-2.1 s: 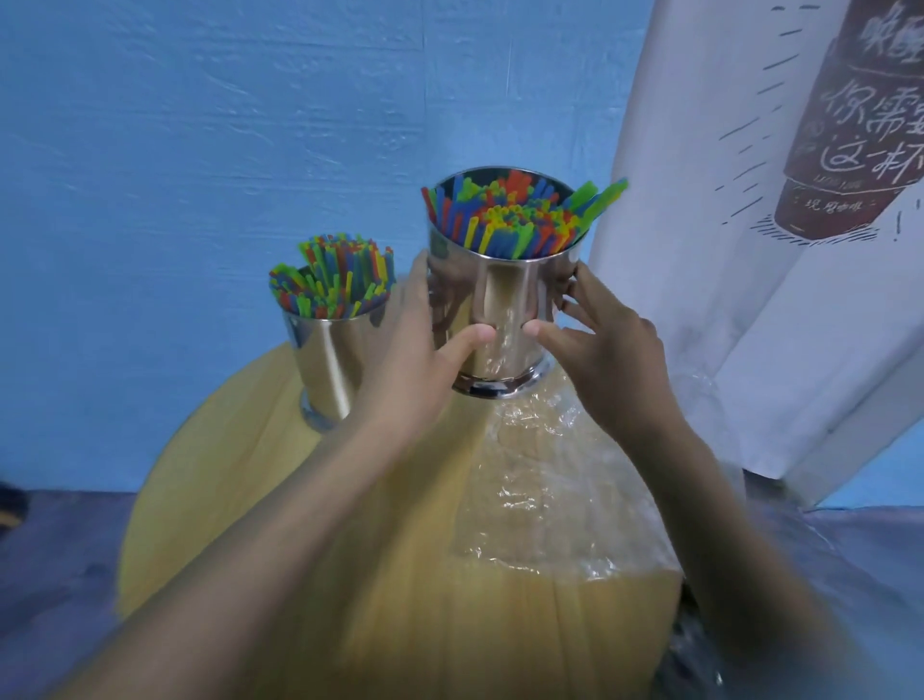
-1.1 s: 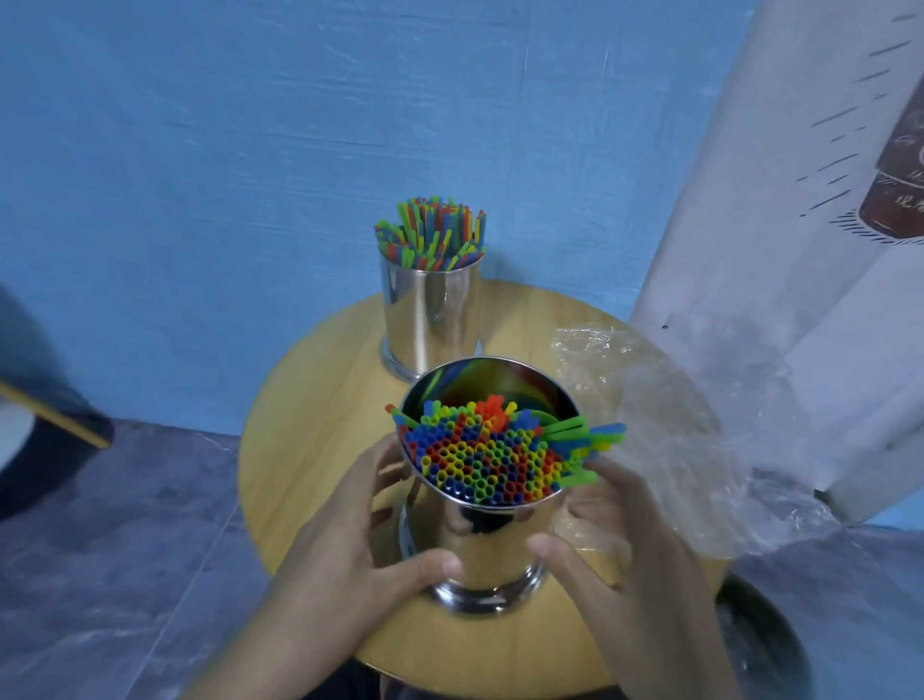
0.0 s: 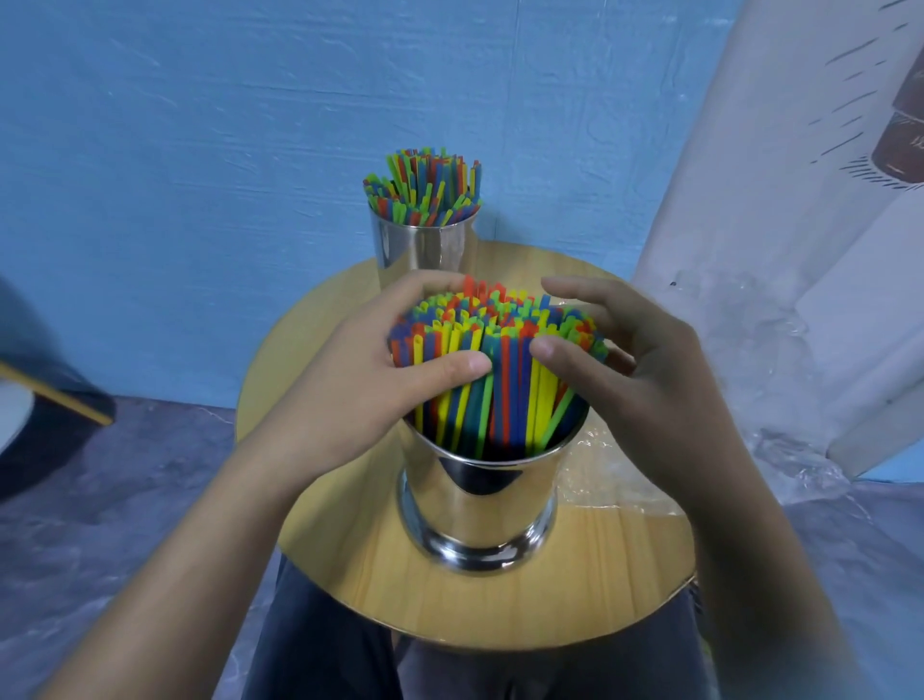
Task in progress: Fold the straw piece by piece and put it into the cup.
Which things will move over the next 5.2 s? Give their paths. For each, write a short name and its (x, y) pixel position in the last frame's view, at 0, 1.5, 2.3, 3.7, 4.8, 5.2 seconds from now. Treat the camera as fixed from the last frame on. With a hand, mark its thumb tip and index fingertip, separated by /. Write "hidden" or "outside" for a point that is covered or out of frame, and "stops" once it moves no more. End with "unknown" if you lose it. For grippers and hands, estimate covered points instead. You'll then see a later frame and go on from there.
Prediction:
yellow straw: hidden (461, 269) (578, 263) hidden hidden hidden
yellow straw: hidden hidden hidden (412, 237) (505, 359) (537, 401)
left hand: (488, 360)/(477, 282) (462, 201)/(459, 176) (413, 276)/(401, 270) (363, 129)/(367, 106) (487, 326)/(480, 290) (495, 312)/(489, 297)
right hand: (542, 341)/(546, 288) (518, 333)/(516, 314) (630, 255)/(614, 262) (545, 326)/(539, 337) unknown

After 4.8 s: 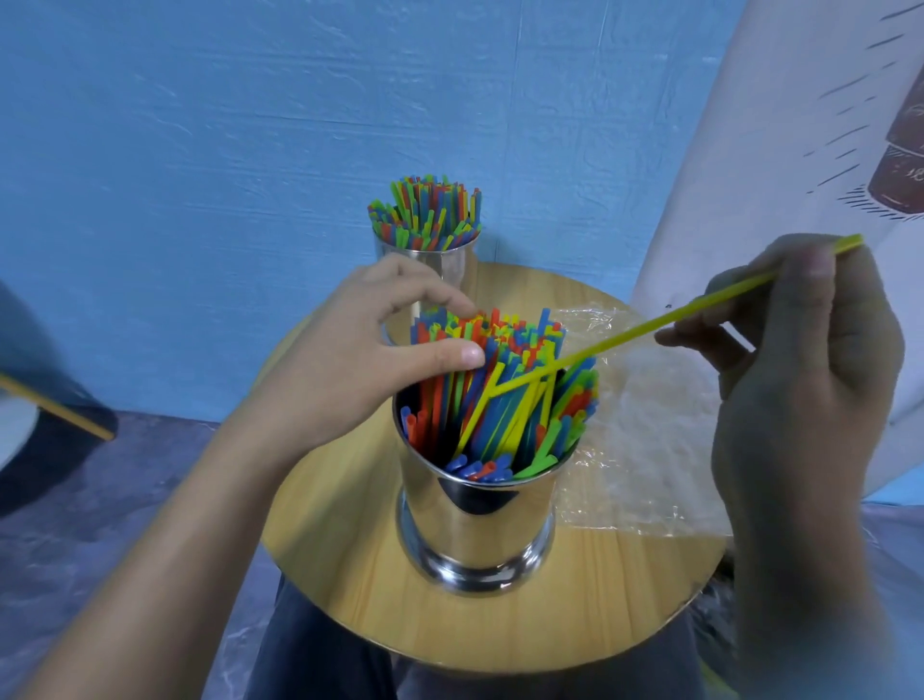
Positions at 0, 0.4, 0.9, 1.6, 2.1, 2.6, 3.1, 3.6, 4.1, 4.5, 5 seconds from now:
yellow straw: (501, 383) (532, 424) hidden hidden hidden hidden hidden hidden hidden hidden hidden
bunch of red and green straws: hidden hidden hidden hidden (486, 359) (480, 247) (465, 186) (452, 208) (517, 238) (636, 314) (514, 366)
left hand: (484, 351)/(478, 315) (493, 337)/(487, 322) (506, 343)/(501, 316) (502, 344)/(501, 328) (513, 312)/(513, 296) (478, 125)/(479, 107) (453, 150)/(445, 90) (399, 164)/(416, 168) (433, 223)/(455, 234) (427, 315)/(441, 280) (474, 363)/(471, 354)

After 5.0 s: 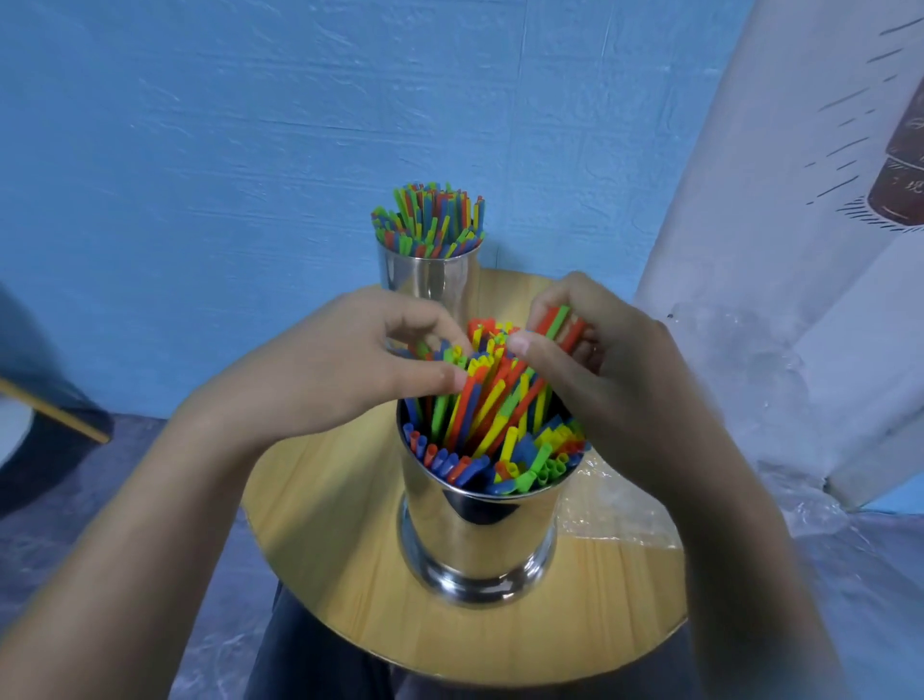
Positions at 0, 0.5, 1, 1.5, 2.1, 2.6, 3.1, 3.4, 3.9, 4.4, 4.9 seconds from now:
bunch of red and green straws: (520, 378) (505, 414) hidden hidden hidden hidden hidden hidden hidden hidden hidden
bunch of yellow and green straws: hidden hidden (433, 276) (455, 277) (639, 284) (543, 356) (511, 387) (501, 393) hidden hidden hidden
bunch of green straws: hidden hidden hidden hidden hidden hidden (446, 359) (446, 363) (413, 267) (370, 253) (436, 273)
left hand: (479, 374)/(477, 365) (487, 353)/(481, 348) (425, 196)/(429, 195) (338, 207)/(344, 208) (404, 348)/(421, 318) (444, 372)/(447, 360) (469, 346)/(457, 348) (470, 343)/(464, 343) (392, 202)/(391, 214) (243, 156)/(264, 165) (313, 201)/(329, 211)
right hand: (514, 330)/(540, 349) (511, 352)/(526, 363) (515, 337)/(499, 334) (517, 332)/(502, 305) (717, 241)/(691, 266) (559, 307)/(554, 327) (551, 314)/(526, 351) (536, 323)/(514, 359) (521, 352)/(503, 351) (518, 341)/(505, 336) (579, 274)/(532, 251)

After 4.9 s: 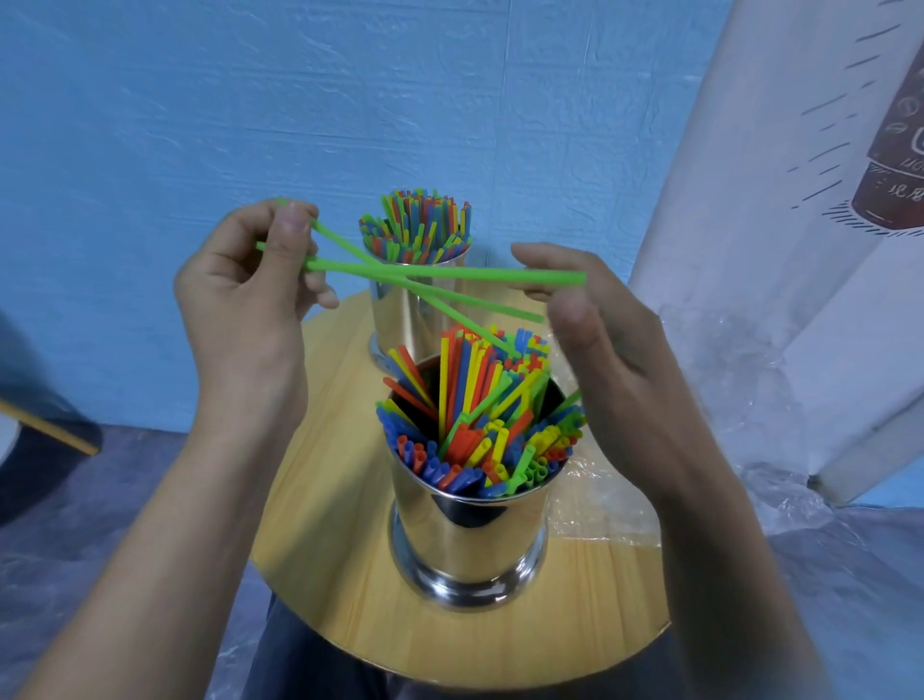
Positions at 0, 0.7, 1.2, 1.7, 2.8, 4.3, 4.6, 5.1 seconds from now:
bunch of green straws: (419, 280) (394, 278) (445, 289) (512, 300) (532, 355) hidden hidden hidden
pair of red and yellow straws: hidden hidden hidden hidden (461, 380) (383, 285) (439, 294) (578, 306)
left hand: (296, 210)/(312, 220) (279, 192)/(296, 206) (320, 236)/(336, 240) (411, 289)/(416, 313) (462, 367)/(456, 360) (286, 236)/(292, 241) (328, 266)/(331, 270) (371, 356)/(401, 338)
right hand: (555, 280)/(513, 257) (530, 306)/(518, 309) (551, 304)/(515, 297) (583, 292)/(567, 287) (549, 303)/(540, 345) (511, 341)/(494, 335) (532, 313)/(516, 307) (639, 249)/(619, 279)

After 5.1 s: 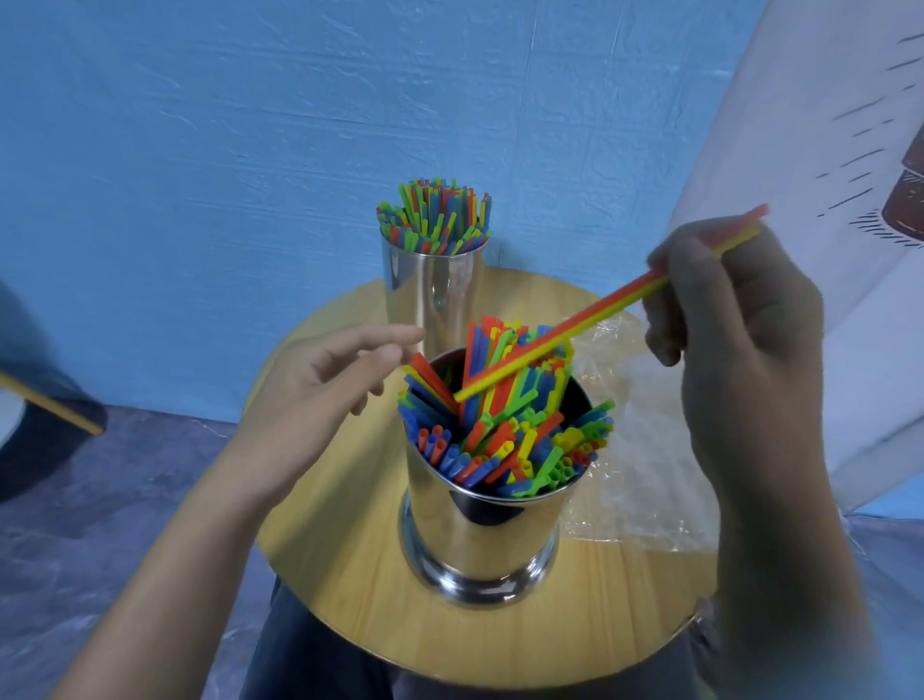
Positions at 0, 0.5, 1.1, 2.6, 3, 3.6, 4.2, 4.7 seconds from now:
pair of red and yellow straws: (612, 303) (528, 367) hidden hidden hidden hidden hidden hidden
bunch of red and yellow straws: (430, 381) (430, 381) (445, 378) (417, 299) (485, 320) (518, 316) (546, 283) (570, 285)
blue straw: hidden hidden hidden (350, 406) (350, 406) (376, 390) (489, 273) (523, 295)
left hand: (393, 346)/(423, 330) (423, 379)/(451, 357) (456, 382)/(468, 352) (385, 222)/(385, 241) (482, 294)/(491, 274) (387, 416)/(412, 395) (503, 289)/(509, 251) (532, 303)/(545, 232)
right hand: (680, 246)/(658, 277) (552, 311)/(551, 350) (541, 329)/(529, 351) (496, 340)/(493, 325) (452, 330)/(494, 348) (481, 316)/(551, 355) (514, 266)/(545, 327) (535, 280)/(531, 309)

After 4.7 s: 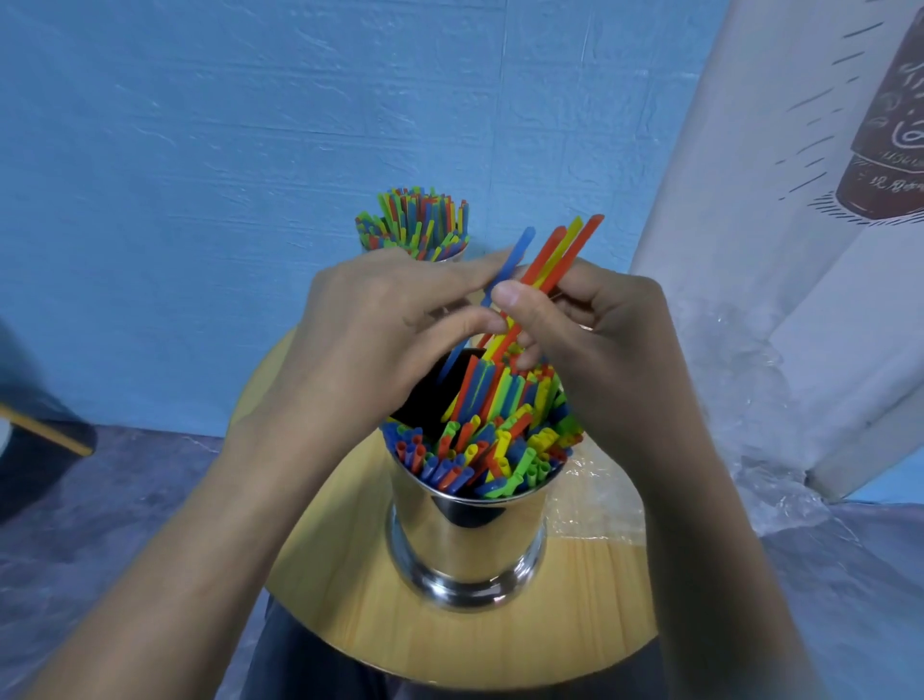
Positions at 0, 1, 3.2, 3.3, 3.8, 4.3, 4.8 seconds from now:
bunch of red and yellow straws: (534, 289) (572, 282) (368, 281) (415, 327) (426, 373) (408, 407) (408, 407)
blue straw: (487, 300) (549, 271) (368, 252) (420, 315) (443, 370) (451, 382) hidden
yellow straw: hidden hidden (351, 267) (394, 310) (371, 468) stops
bunch of red straws: hidden (471, 351) (471, 351) (471, 351) (471, 351) (478, 348) (413, 225)
left hand: (502, 308)/(509, 238) (485, 309)/(476, 315) (369, 221)/(390, 252) (439, 297)/(447, 330) (479, 342)/(486, 325) (487, 322)/(486, 325) (345, 143)/(349, 137)
right hand: (503, 285)/(501, 313) (568, 265)/(562, 258) (531, 323)/(515, 348) (537, 324)/(517, 348) (544, 322)/(522, 332) stops

